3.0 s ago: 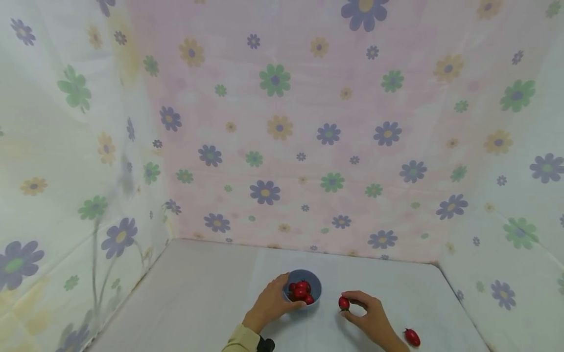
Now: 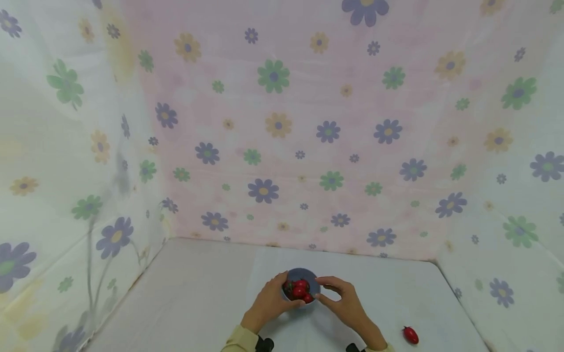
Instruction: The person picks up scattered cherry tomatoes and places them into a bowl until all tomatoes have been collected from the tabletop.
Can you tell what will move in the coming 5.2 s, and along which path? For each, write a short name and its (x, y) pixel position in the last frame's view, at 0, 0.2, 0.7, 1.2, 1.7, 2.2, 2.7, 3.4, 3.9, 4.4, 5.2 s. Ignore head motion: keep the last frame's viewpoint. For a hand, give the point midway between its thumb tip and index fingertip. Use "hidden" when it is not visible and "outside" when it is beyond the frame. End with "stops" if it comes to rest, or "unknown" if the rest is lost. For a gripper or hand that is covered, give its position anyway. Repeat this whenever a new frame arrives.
red cherry tomato: (411, 335) (411, 335) (411, 335) (411, 335) (411, 334) (410, 335) (411, 334) (390, 318) (372, 302) (348, 284) (323, 279)
right hand: (311, 288) (320, 291) (348, 304) (382, 309) (393, 325) (398, 333) (399, 335) (380, 318) (361, 301) (338, 284) (313, 279)

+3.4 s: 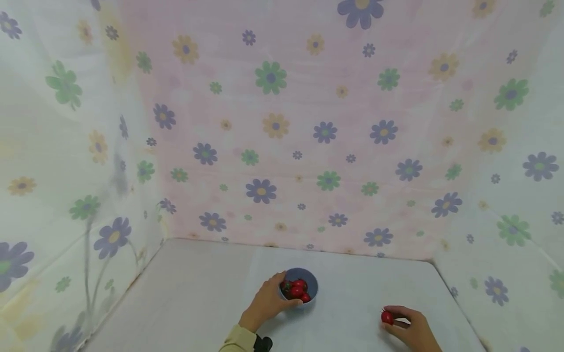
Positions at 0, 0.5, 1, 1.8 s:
red cherry tomato: (387, 317) (369, 301) (345, 284) (320, 278)
right hand: (377, 317) (358, 300) (335, 284) (311, 279)

